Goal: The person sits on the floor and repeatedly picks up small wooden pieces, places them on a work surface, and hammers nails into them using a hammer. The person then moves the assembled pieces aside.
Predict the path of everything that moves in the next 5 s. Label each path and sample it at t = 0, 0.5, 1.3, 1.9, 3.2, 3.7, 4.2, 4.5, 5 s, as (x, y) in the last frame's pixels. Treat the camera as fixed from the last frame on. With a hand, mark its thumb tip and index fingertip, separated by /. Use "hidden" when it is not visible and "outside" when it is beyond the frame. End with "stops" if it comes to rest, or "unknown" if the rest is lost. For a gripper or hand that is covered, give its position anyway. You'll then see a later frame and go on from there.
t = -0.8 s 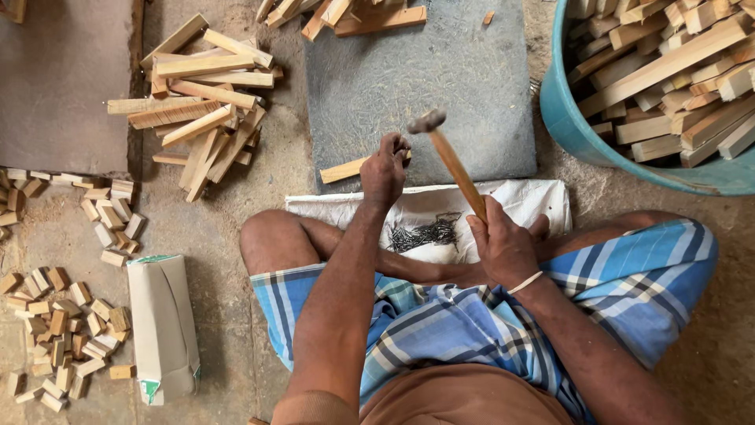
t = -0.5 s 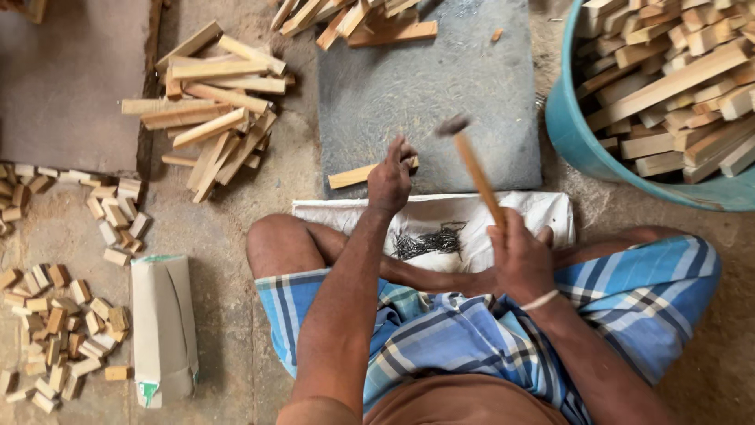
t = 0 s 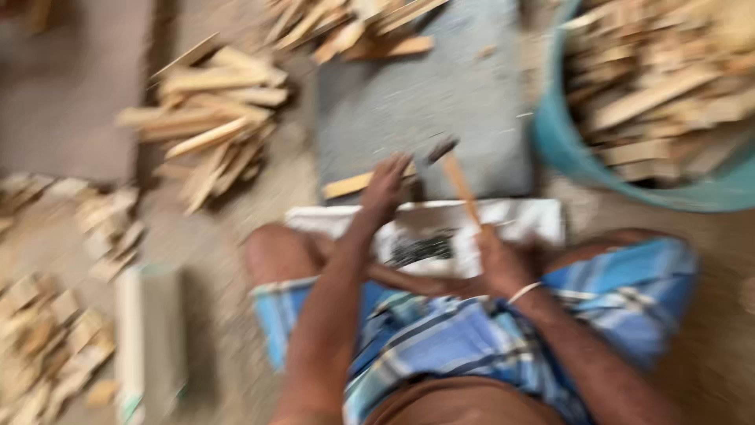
wooden-handled hammer: (461, 190) (482, 230) (482, 230) (482, 230) (482, 230) (482, 230) (482, 230) (482, 222) (478, 213)
light orange wooden slat: (368, 181) (202, 143) stops
bunch of wooden slats: hidden hidden outside outside (565, 115) (379, 129) (400, 127) (396, 105) (396, 105)
orange wooden slat: hidden hidden hidden hidden hidden hidden (367, 157) (373, 164) (369, 175)
left hand: (402, 179)/(409, 154) (284, 186)/(264, 167) (347, 191)/(338, 167) (349, 189)/(342, 170) (357, 194)/(352, 170) (357, 198)/(354, 174) (383, 166)/(389, 152) (389, 170)/(396, 154) (461, 265)/(470, 248)
right hand: (476, 240)/(475, 241) (747, 94)/outside (629, 121)/(753, 29) (678, 86)/outside (593, 181)/(629, 119) (432, 155)/(408, 139) (460, 185)/(458, 162) (487, 255)/(495, 236) (485, 234)/(476, 229)

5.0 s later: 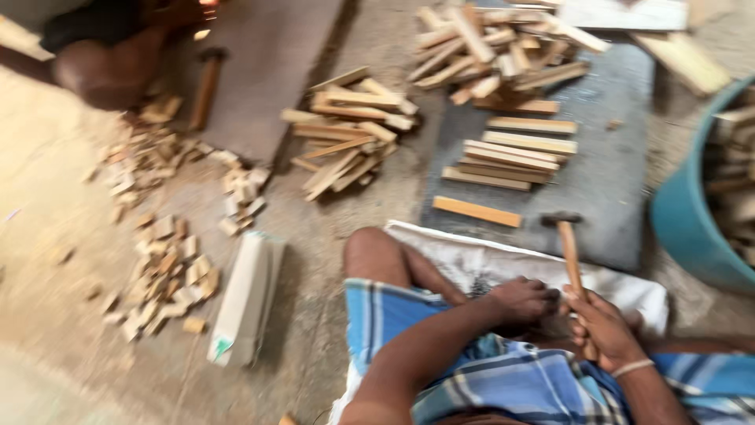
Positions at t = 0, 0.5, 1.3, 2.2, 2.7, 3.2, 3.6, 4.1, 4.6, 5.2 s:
wooden-handled hammer: (573, 274) (550, 264) (572, 266) (568, 247) (562, 244) (593, 270) (574, 264) (576, 258) (583, 256) (582, 261)
orange wooden slat: (477, 211) (477, 211) (462, 210) (459, 212) (460, 210) (480, 206) (457, 210) stops
left hand: (536, 324)/(551, 310) (517, 287)/(529, 282) (494, 205)/(495, 193) (496, 217)/(498, 201) (500, 218)/(500, 193) (455, 198)/(441, 189) (515, 293)/(523, 282) (515, 292)/(519, 284) (517, 282)/(519, 273) (485, 213)/(487, 201)
right hand: (571, 300)/(562, 293) (544, 287)/(543, 287) (554, 292)/(549, 287) (562, 292)/(574, 288) (561, 293)/(575, 289) (564, 295)/(564, 307) (539, 292)/(538, 296) (541, 286)/(540, 290) (548, 283)/(547, 288) (562, 287)/(553, 286)

